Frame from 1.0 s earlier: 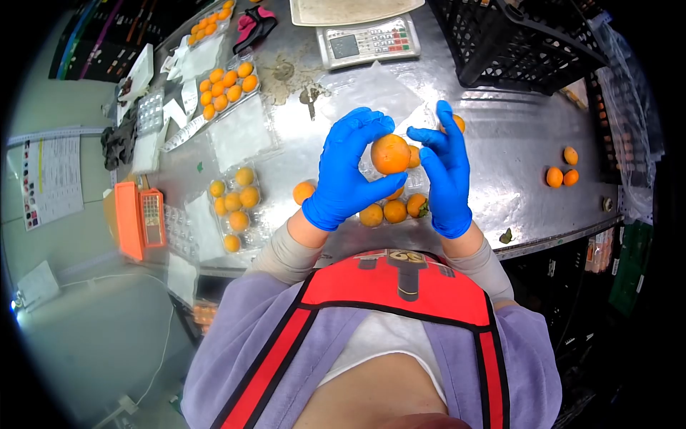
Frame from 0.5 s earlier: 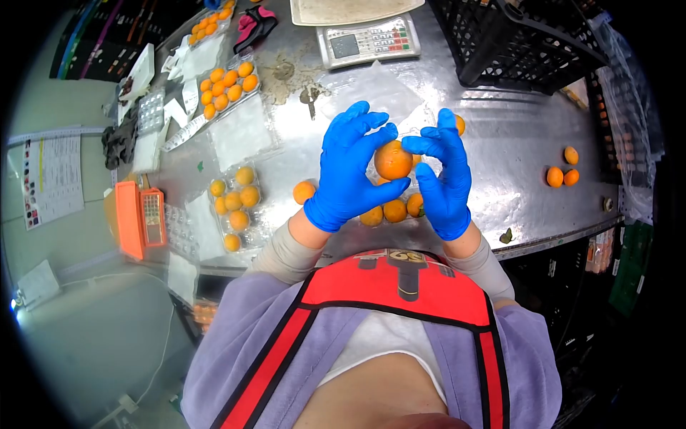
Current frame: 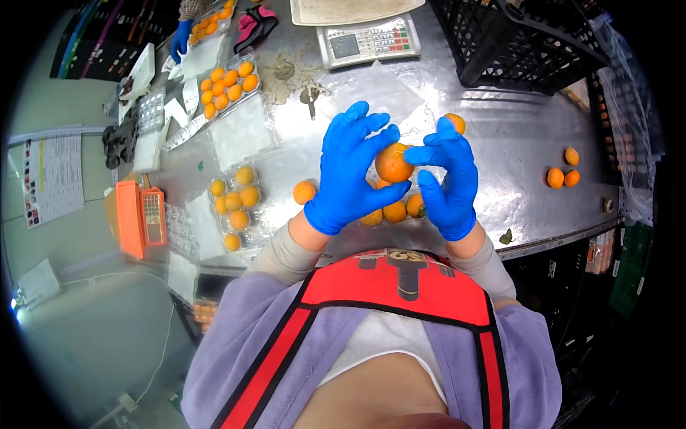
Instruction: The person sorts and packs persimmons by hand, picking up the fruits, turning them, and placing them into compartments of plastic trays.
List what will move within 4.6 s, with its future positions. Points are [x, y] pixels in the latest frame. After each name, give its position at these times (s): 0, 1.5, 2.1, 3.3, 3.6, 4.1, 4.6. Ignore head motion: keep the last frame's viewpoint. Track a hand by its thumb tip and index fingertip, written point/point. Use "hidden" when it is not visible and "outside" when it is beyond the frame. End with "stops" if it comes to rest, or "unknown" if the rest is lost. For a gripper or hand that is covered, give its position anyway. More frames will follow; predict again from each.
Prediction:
round orange persimmon: [393, 163] [236, 53] [243, 53] stops
orange persimmon with green calyx: [417, 206] [417, 206] [417, 206] [417, 206] [417, 206] [419, 183] [408, 171]
left hand: [402, 179]/[397, 134] [245, 55]/[229, 58] [248, 49]/[229, 61] [380, 191]/[385, 163] [409, 220]/[421, 192] [407, 175]/[422, 167] [394, 153]/[424, 164]
right hand: [420, 172]/[423, 143] [473, 174]/[488, 157] [471, 175]/[486, 156] [470, 174]/[485, 155] [463, 194]/[478, 171] [450, 194]/[469, 162] [400, 192]/[425, 147]

